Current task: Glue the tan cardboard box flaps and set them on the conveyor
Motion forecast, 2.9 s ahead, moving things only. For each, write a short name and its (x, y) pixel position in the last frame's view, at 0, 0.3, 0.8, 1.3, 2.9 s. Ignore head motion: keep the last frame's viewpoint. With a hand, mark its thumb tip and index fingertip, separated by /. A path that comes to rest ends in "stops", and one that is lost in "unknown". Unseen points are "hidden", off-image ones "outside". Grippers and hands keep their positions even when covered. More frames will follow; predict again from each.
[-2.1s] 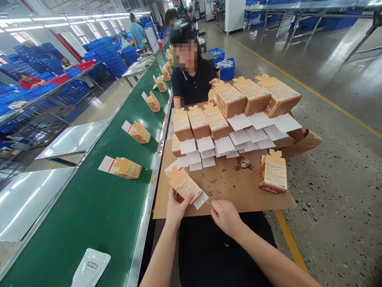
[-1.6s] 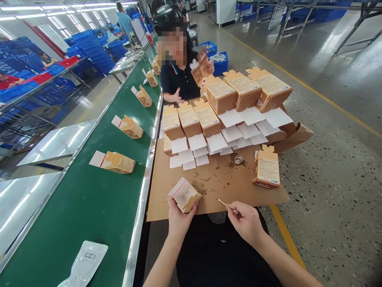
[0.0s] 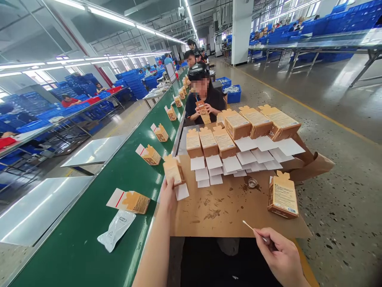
cotton glue swab: (251, 228) (224, 225) (215, 218) (237, 228) (261, 194)
tan cardboard box: (174, 171) (189, 199) (191, 199) (200, 207) (159, 160)
left hand: (175, 174)/(176, 175) (192, 208)/(186, 201) (196, 207)/(187, 201) (204, 219)/(189, 212) unknown
right hand: (255, 230)/(254, 240) (229, 227)/(228, 238) (219, 220)/(219, 229) (240, 230)/(243, 245) (265, 198)/(264, 205)

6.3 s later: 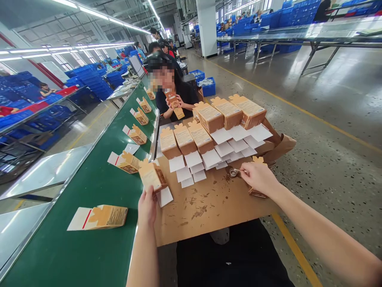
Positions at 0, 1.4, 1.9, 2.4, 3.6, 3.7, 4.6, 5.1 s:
cotton glue swab: (238, 171) (225, 213) (232, 209) (238, 171) (214, 217) (217, 216) (229, 208) (232, 211)
tan cardboard box: (153, 176) (160, 220) (115, 174) stops
tan cardboard box: hidden (155, 146) (155, 146) (169, 166) (181, 210) (183, 212) (97, 244) (95, 224)
left hand: (155, 182)/(157, 181) (170, 221)/(155, 218) (119, 246)/(82, 270) (166, 164)/(164, 167) (191, 219)/(178, 210) (193, 221)/(180, 212) (118, 238)/(91, 251) (153, 182)/(151, 182)
right hand: (242, 171)/(243, 177) (229, 214)/(231, 226) (238, 212)/(237, 222) (241, 171)/(245, 178) (219, 219)/(219, 229) (222, 217)/(222, 228) (231, 209)/(233, 219) (237, 213)/(238, 222)

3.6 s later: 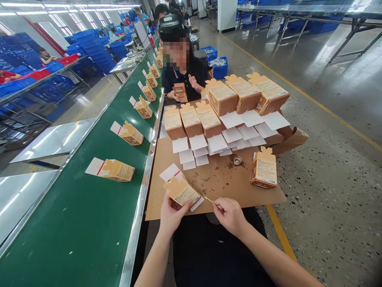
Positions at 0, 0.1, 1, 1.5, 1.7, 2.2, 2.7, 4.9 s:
cotton glue swab: (211, 201) (215, 200) (227, 194) (230, 197) (229, 199) (241, 161) (229, 177) hidden
tan cardboard box: (181, 191) (183, 192) (100, 210) (118, 113) stops
tan cardboard box: (180, 92) (180, 92) (180, 92) (180, 92) (167, 142) (155, 177) (176, 180) (107, 162)
left hand: (189, 199)/(178, 191) (191, 202)/(179, 192) (121, 207)/(97, 215) (155, 162)/(153, 162) (171, 141)/(169, 144) (165, 185)/(162, 178) (188, 188)/(178, 181) unknown
right hand: (216, 203)/(214, 211) (219, 202)/(218, 211) (229, 195)/(230, 205) (235, 199)/(235, 208) (233, 199)/(232, 209) (242, 162)/(246, 168) (232, 180)/(231, 186) unknown

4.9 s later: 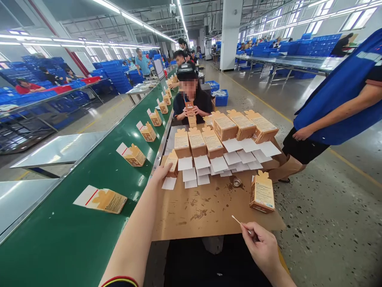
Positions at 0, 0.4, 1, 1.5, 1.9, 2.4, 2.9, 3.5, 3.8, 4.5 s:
cotton glue swab: hidden (244, 227) (204, 217) (220, 225) (229, 223) (240, 220) (221, 222) (199, 225) (208, 218) (226, 226)
tan cardboard box: hidden (163, 198) (183, 201) (189, 207) (98, 219) (144, 151) stops
tan cardboard box: hidden (169, 168) (169, 168) (169, 168) (169, 168) (169, 168) (159, 183) (179, 200) (183, 205) (121, 216)

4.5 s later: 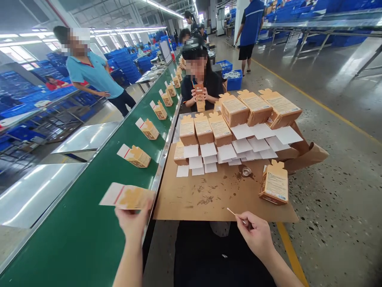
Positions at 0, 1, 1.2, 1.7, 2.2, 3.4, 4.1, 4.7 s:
cotton glue swab: (233, 214) (250, 207) (257, 182) (251, 172) (205, 211) (235, 208) (239, 211) (209, 211)
tan cardboard box: (133, 198) (152, 125) stops
tan cardboard box: (180, 153) (172, 162) (170, 165) (180, 186) (185, 185) (117, 201) (137, 155) (137, 155)
tan cardboard box: hidden (172, 144) (172, 144) (172, 144) (172, 144) (172, 144) (175, 152) (182, 188)
right hand: (235, 215)/(237, 227) (255, 209)/(254, 216) (261, 186)/(261, 193) (254, 172)/(256, 180) (209, 213)/(208, 221) (238, 211)/(239, 220) (241, 213)/(241, 222) (213, 212)/(211, 222)

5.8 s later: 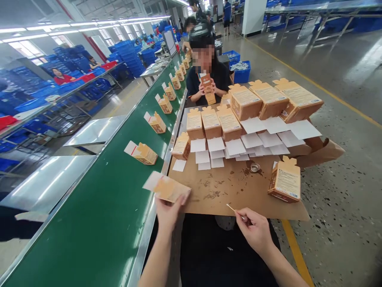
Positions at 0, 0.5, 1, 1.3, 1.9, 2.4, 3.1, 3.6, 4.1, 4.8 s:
cotton glue swab: (233, 210) (238, 204) (258, 208) (246, 207) (237, 209) (218, 200) (257, 167) (211, 205) (230, 205) (238, 204)
tan cardboard box: (169, 189) (122, 195) (136, 175) stops
tan cardboard box: (181, 146) (181, 146) (181, 146) (182, 146) (200, 201) (208, 208) (190, 186) (192, 183) (196, 191) (133, 190)
left hand: (181, 193)/(164, 191) (144, 196)/(122, 202) (147, 197)/(130, 199) (174, 148)/(172, 150) (183, 192)/(179, 185) (196, 203)/(196, 192) (194, 194)/(185, 185) (195, 188)/(186, 182) (204, 201)/(192, 191) (145, 191)/(130, 193)
right hand: (236, 211)/(237, 223) (240, 207)/(242, 216) (259, 212)/(259, 219) (251, 210)/(249, 218) (240, 211)/(240, 221) (220, 202)/(219, 209) (257, 166)/(264, 174) (214, 206)/(213, 215) (232, 205)/(233, 217) (240, 207)/(241, 216)

